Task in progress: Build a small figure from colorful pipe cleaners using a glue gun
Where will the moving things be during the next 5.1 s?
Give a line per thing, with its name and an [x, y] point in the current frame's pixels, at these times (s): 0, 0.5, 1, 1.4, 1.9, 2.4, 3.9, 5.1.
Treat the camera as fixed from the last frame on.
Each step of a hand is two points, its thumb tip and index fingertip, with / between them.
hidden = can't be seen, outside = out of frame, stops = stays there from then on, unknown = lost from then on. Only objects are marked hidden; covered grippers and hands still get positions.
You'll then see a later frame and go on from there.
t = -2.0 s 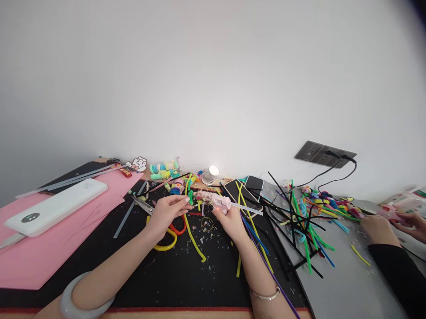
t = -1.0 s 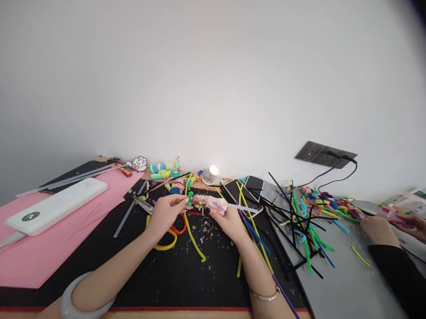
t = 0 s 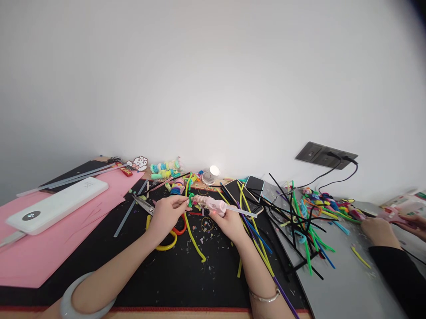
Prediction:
small green pipe cleaner figure: [190, 200] [190, 200] [187, 195] [184, 189] [185, 190] [193, 197] [194, 203] [198, 207]
long yellow pipe cleaner with a hooked end: [188, 227] [188, 227] [188, 227] [188, 227] [188, 227] [192, 228] [271, 235] [259, 247]
left hand: [191, 202]/[190, 201] [190, 202]/[191, 202] [187, 198]/[187, 197] [182, 191]/[182, 188] [184, 191]/[183, 188] [192, 198]/[192, 195] [196, 203]/[193, 202] [199, 210]/[198, 206]
right hand: [211, 211]/[207, 208] [211, 211]/[212, 214] [218, 207]/[215, 202] [222, 214]/[217, 200] [194, 224]/[195, 228] [196, 226]/[196, 231] [214, 201]/[209, 195] [208, 208]/[211, 209]

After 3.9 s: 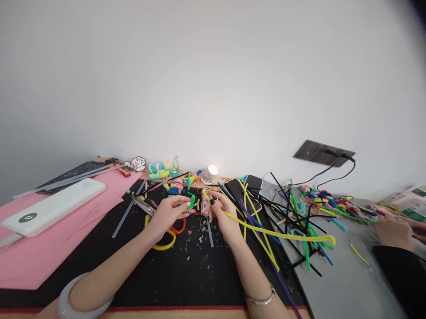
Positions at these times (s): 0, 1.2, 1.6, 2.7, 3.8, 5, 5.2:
small green pipe cleaner figure: [192, 202] [196, 206] [197, 206] [196, 206] [201, 212] stops
long yellow pipe cleaner with a hooked end: [266, 232] [255, 244] [251, 244] [254, 246] [248, 210] [250, 205] [246, 199]
left hand: [194, 202]/[191, 201] [197, 209]/[196, 205] [198, 208]/[196, 204] [195, 200]/[196, 202] [199, 209]/[198, 208] [199, 211]/[202, 215] [200, 212]/[203, 215]
right hand: [212, 200]/[207, 194] [206, 207]/[209, 207] stops

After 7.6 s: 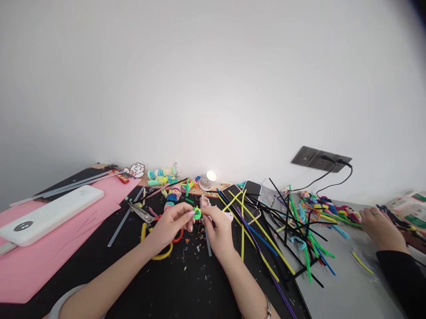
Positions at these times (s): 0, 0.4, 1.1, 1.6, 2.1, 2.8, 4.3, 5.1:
small green pipe cleaner figure: [197, 214] [205, 210] [203, 220] [199, 220] [187, 204] [195, 205] stops
long yellow pipe cleaner with a hooked end: [231, 203] [233, 201] [226, 197] [222, 192] [217, 202] [235, 212] [235, 211] [234, 214]
left hand: [196, 212]/[195, 217] [198, 217]/[199, 217] [196, 215]/[198, 220] [193, 213]/[196, 219] [188, 205]/[187, 211] [193, 208]/[191, 215] [193, 210]/[191, 219] [191, 206]/[188, 218]
right hand: [206, 214]/[197, 215] [212, 209]/[203, 210] [209, 212]/[201, 210] [212, 211]/[204, 200] [218, 209]/[219, 191] [207, 213]/[198, 209] [210, 212]/[200, 208] [202, 216]/[196, 217]

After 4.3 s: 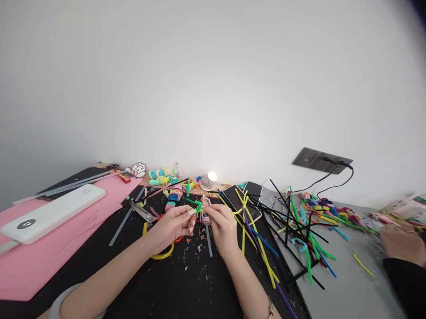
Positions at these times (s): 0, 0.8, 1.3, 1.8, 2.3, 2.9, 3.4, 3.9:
right hand: [211, 213]/[201, 209] [204, 216]/[197, 218] [205, 216]/[197, 217] [207, 214]/[200, 216] stops

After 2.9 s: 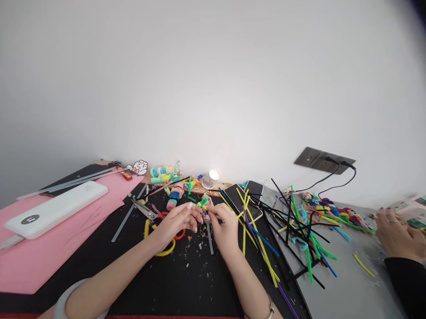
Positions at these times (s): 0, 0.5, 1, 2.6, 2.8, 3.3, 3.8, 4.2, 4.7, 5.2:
small green pipe cleaner figure: [202, 202] [200, 204] [199, 205] [199, 212] [205, 224] [207, 226] [198, 205] [201, 211] [206, 228] [207, 225]
right hand: [212, 211]/[204, 211] [210, 212]/[202, 212] [210, 212]/[202, 212] [207, 212]/[209, 218] [209, 211]/[212, 217] [211, 211]/[210, 217] [206, 216]/[203, 219] [207, 214]/[207, 221] [208, 213]/[211, 220] [209, 213]/[211, 224]

